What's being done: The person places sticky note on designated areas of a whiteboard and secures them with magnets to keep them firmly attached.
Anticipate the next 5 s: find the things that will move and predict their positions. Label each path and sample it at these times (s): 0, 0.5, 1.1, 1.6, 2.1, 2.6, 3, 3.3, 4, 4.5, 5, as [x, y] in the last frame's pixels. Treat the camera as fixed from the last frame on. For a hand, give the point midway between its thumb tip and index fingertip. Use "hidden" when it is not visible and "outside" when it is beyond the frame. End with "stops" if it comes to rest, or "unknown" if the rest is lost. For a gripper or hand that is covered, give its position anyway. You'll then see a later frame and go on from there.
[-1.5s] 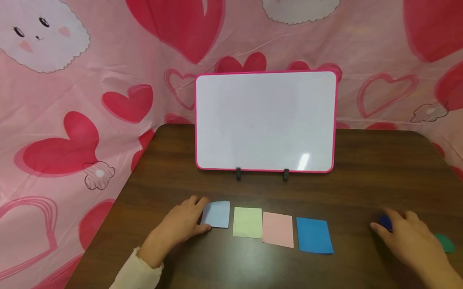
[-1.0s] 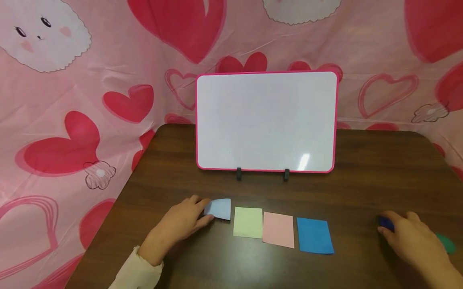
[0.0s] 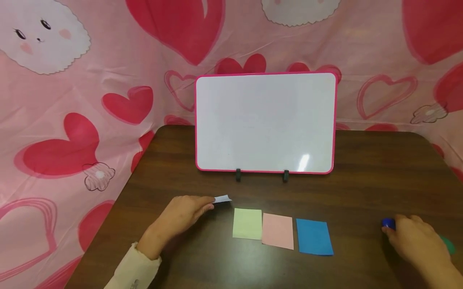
light blue sticky note: [220, 199] [216, 195] [216, 177] [221, 168] [219, 155] [221, 148] [216, 142] [213, 136] [211, 131] [210, 123] [212, 117]
round blue magnet: [389, 224] [387, 223] [383, 222] [383, 222] [383, 222] [383, 222] [383, 222] [377, 219] [361, 221] stops
left hand: [212, 207] [212, 199] [202, 178] [208, 168] [205, 155] [206, 146] [203, 140] [201, 135] [197, 129] [196, 122] [199, 115]
right hand: [394, 233] [392, 229] [386, 226] [387, 225] [387, 226] [387, 226] [386, 225] [380, 221] [363, 223] stops

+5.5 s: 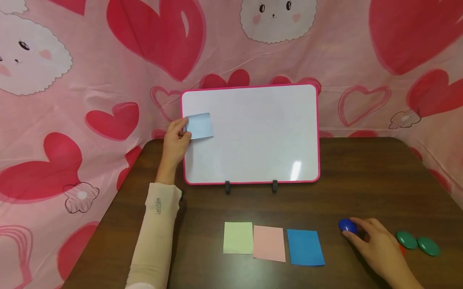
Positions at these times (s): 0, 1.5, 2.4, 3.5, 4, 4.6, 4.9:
round blue magnet: [347, 226] [347, 227] [348, 228] [346, 224] [340, 221] [322, 205] [316, 197]
left hand: [187, 124] [189, 124] [191, 126] [198, 126] stops
right hand: [351, 229] [350, 230] [352, 230] [349, 226] [343, 222] [323, 207] [317, 199]

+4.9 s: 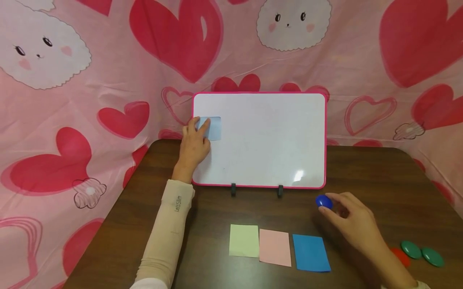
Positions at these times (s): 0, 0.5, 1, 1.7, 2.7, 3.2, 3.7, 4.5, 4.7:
round blue magnet: [324, 202] [312, 185] [297, 172] [276, 154] [248, 138] [240, 133] [230, 132] [219, 126] [218, 125]
right hand: [325, 204] [313, 188] [297, 175] [276, 156] [247, 139] [240, 135] [229, 132] [218, 126] [216, 124]

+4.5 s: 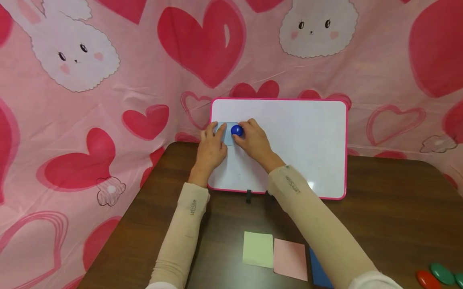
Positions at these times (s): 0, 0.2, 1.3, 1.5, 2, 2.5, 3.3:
left hand: [223, 133] [223, 133] [223, 133] [223, 133] [223, 137] [243, 175] [254, 234]
right hand: [236, 130] [234, 129] [244, 125] [260, 133] [313, 166] [384, 210] [427, 259]

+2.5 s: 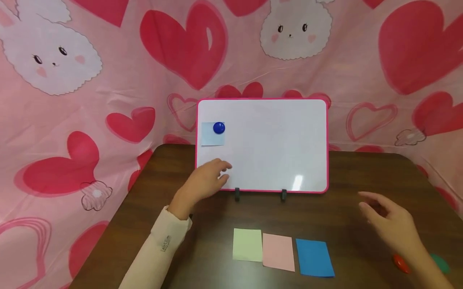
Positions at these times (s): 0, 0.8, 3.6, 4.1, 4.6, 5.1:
light green sticky note: [247, 245] [247, 245] [246, 224] [247, 219] [246, 205] [240, 190]
left hand: [229, 174] [242, 231] [242, 210] [243, 206] [241, 195] [235, 178]
right hand: [362, 201] [401, 245] unknown

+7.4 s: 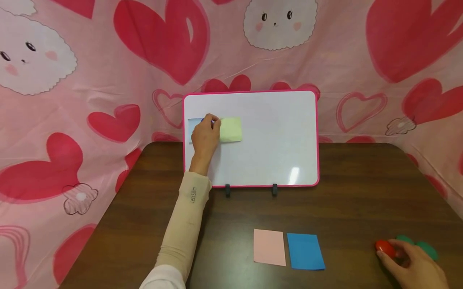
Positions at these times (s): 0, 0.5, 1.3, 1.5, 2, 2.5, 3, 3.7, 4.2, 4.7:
round red magnet: [385, 248] [385, 249] [385, 249] [385, 249] [385, 249] [374, 236] [356, 213] [325, 186] [305, 169] [284, 153]
right hand: [387, 249] [388, 249] [387, 249] [388, 249] [388, 249] [376, 236] [356, 216] [325, 188] [305, 172] [285, 156]

